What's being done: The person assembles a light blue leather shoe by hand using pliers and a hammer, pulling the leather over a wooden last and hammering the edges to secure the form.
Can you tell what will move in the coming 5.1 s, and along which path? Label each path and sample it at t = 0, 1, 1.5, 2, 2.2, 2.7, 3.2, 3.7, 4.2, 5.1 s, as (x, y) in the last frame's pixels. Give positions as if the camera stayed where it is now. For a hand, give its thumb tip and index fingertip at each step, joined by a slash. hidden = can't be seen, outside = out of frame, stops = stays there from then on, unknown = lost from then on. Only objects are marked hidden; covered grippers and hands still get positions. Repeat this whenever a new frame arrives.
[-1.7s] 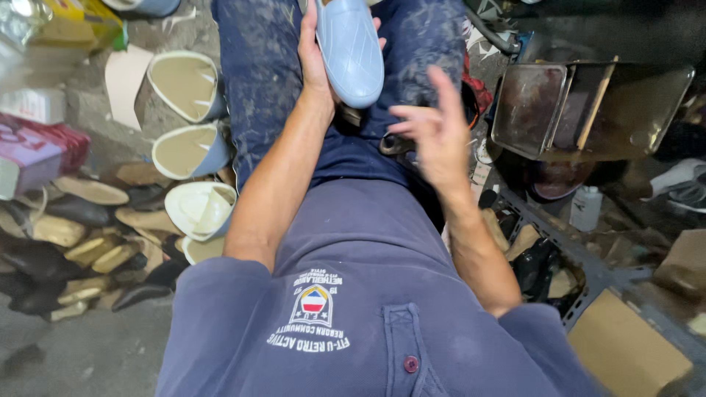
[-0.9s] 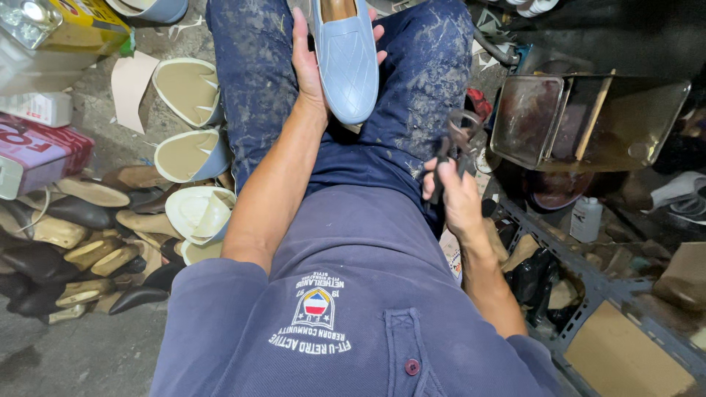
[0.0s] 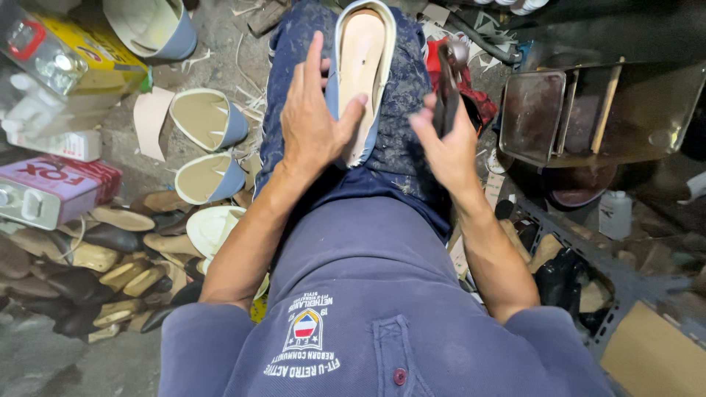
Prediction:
light blue shoe on a wooden last, with loose leather edges: (360, 83) (356, 67) (363, 55) (362, 7) (385, 69) (380, 67) (367, 109) (359, 72) (343, 42) (358, 122)
metal lasting pliers with dark handles: (446, 86) (429, 24) (421, 17) (433, 102) (429, 151) (415, 130) (433, 188) (416, 166) (398, 113) (434, 181)
left hand: (363, 100)/(319, 39) outside (371, 26)/outside (372, 65)/outside (393, 102)/(377, 6) (388, 102)/(368, 10) (351, 163)/(350, 66) (370, 117)/(338, 21) (359, 92)/outside (374, 164)/(318, 85)
right hand: (414, 118)/(427, 103) (412, 45)/(408, 43) (408, 36)/(403, 34) (432, 125)/(426, 107) (432, 172)/(420, 149) (414, 156)/(410, 147) (436, 204)/(439, 211) (416, 191)/(401, 171) (391, 137)/(386, 145) (431, 190)/(436, 190)

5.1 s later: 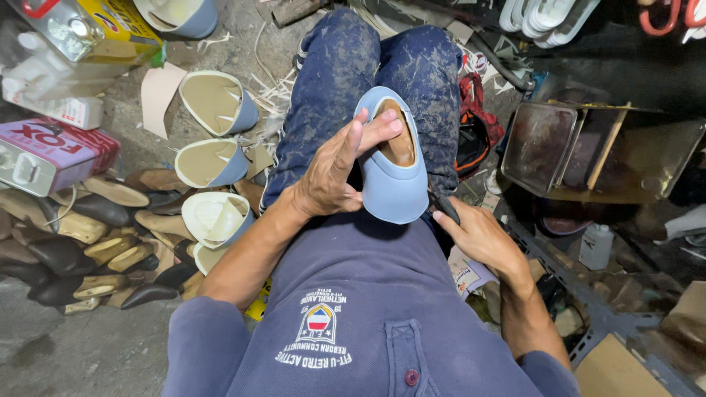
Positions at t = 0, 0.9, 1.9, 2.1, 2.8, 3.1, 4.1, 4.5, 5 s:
light blue shoe on a wooden last, with loose leather edges: (392, 157) (376, 131) (393, 108) (387, 97) (384, 102) (376, 93) (336, 97) (322, 99) (333, 110)
metal lasting pliers with dark handles: (441, 205) (463, 183) (423, 150) (415, 134) (410, 151) (411, 146) (417, 209) stops
left hand: (398, 194)/(362, 120) (378, 99)/(362, 43) (407, 55)/(417, 83) (398, 41)/(408, 67) (385, 45)/(396, 37) (393, 104)/(365, 52) (360, 118)/(311, 55) (342, 115)/(292, 52) (342, 117)/(298, 61)
right hand: (438, 215)/(441, 215) (454, 205)/(451, 196) (420, 175)/(415, 176) (411, 151)/(399, 145) (409, 162)/(411, 180) (405, 166)/(405, 177) outside outside outside

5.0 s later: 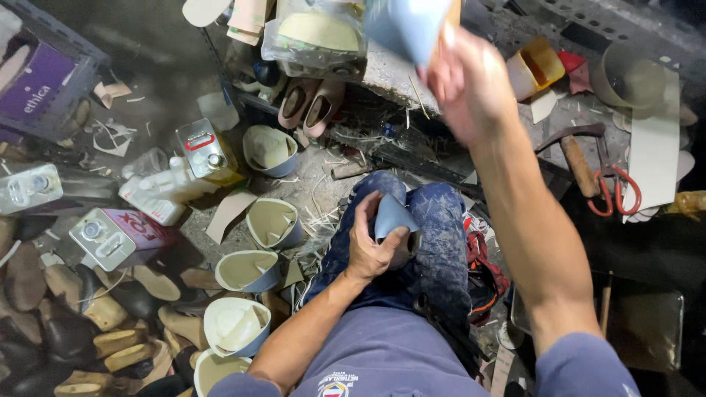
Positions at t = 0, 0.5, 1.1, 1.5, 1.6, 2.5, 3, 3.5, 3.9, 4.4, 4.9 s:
light blue shoe on a wooden last, with loose leather edges: (396, 226) (427, 238) (440, 228) (443, 220) (443, 220) (434, 222) (433, 227) (437, 239) (406, 249) (399, 242) (406, 245)
light blue shoe on a wooden last, with folded-down edges: (410, 26) (572, 269) (504, 314) (498, 311) (500, 311) (524, 296) (537, 278) (606, 284) (474, 219) hidden hidden
left hand: (403, 230)/(377, 195) (462, 257)/(459, 214) (478, 262)/(485, 221) (486, 249)/(485, 215) (485, 247)/(485, 214) (469, 233)/(466, 235) (464, 239)/(462, 246) (451, 224)/(432, 204) (428, 210)/(423, 194) (421, 201)/(417, 187) (425, 210)/(423, 198)
right hand: (445, 44)/(446, 59) (586, 298)/(539, 253) (504, 329)/(522, 305) (503, 327)/(520, 308) (503, 327)/(520, 308) (528, 317)/(544, 281) (543, 300)/(535, 252) (610, 281)/(578, 250) (520, 221)/(462, 204) unknown

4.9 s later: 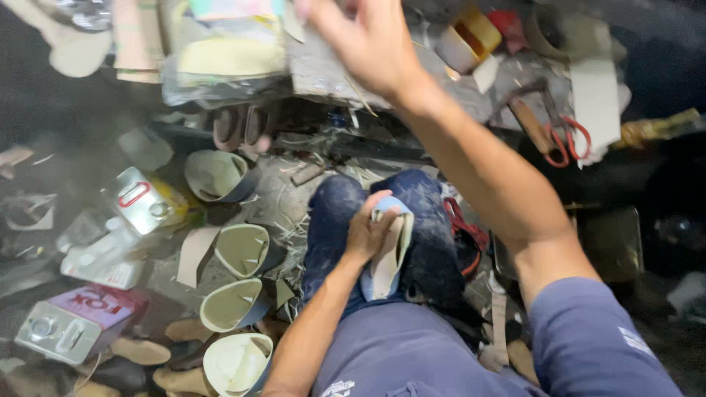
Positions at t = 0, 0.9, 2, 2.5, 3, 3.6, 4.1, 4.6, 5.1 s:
light blue shoe on a wooden last, with loose leather edges: (386, 249) (420, 250) (414, 246) (433, 216) (423, 231) (430, 219) (427, 214) (423, 221) hidden
metal lasting pliers with dark handles: (449, 308) (449, 308) (449, 308) (449, 308) (449, 308) (456, 311) (472, 269) (437, 241) (431, 255)
cobbler's hammer with wooden handle: (528, 114) (495, 230) (464, 232) hidden hidden hidden hidden hidden hidden
left hand: (395, 210)/(390, 195) (422, 217)/(424, 197) (414, 235)/(420, 199) (410, 231)/(410, 202) (412, 264)/(403, 234) (408, 250)/(404, 218) (405, 236)/(409, 206) (409, 225)/(412, 211) unknown
right hand: (305, 3)/(320, 14) (464, 240)/(459, 228) (444, 233)/(448, 233) unknown

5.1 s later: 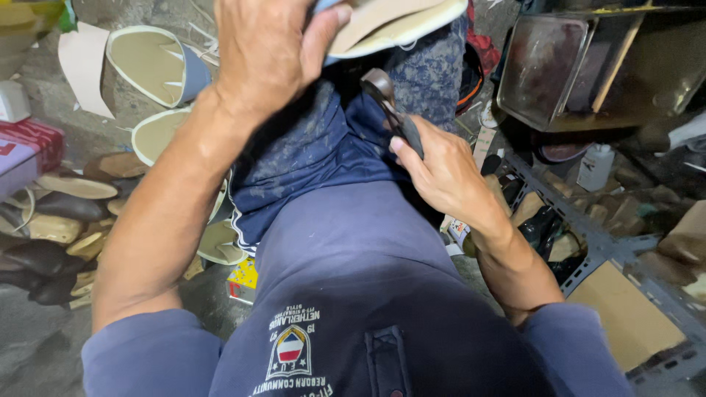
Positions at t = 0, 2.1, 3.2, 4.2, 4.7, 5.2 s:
light blue shoe on a wooden last, with loose leather edges: hidden hidden (416, 25) hidden hidden (375, 26)
metal lasting pliers with dark handles: (392, 110) (431, 69) (470, 49) (465, 44) (462, 14) (476, 16)
right hand: (398, 138)/(396, 123) (425, 91)/(464, 35) (469, 89)/(477, 74) (464, 76)/(464, 83) (462, 35)/outside (458, 48)/(496, 3)

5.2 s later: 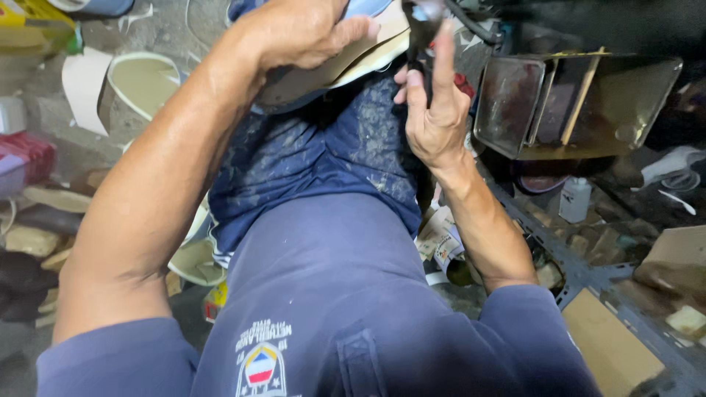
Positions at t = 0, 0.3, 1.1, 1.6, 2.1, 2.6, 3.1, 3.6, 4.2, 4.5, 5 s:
light blue shoe on a wooden last, with loose leather edges: (342, 50) (342, 38) (338, 53) (328, 74) (329, 74) (340, 74) (333, 55) (344, 47) (347, 48) (354, 45) (339, 38)
metal lasting pliers with dark handles: (420, 39) (379, 40) (355, 127) (336, 106) (347, 100) (341, 121) (349, 159) (348, 107) (359, 111) (370, 186) (371, 182)
left hand: (364, 38)/(345, 23) (351, 54)/(351, 28) (295, 92)/(287, 35) (283, 95)/(279, 55) (289, 78)/(271, 83) (300, 77)/(281, 71) (278, 48)/(279, 43) (296, 80)/(294, 42) (328, 83)/(318, 23) (325, 76)/(316, 21) (325, 75)/(300, 37)
right hand: (412, 68)/(435, 28) (396, 81)/(405, 36) (365, 154)/(359, 137) (367, 129)/(376, 127) (374, 108)/(365, 99) (368, 141)/(358, 119) (373, 172)/(371, 163) (363, 133)/(349, 108) (364, 126)/(370, 127) (390, 172)/(390, 152) outside

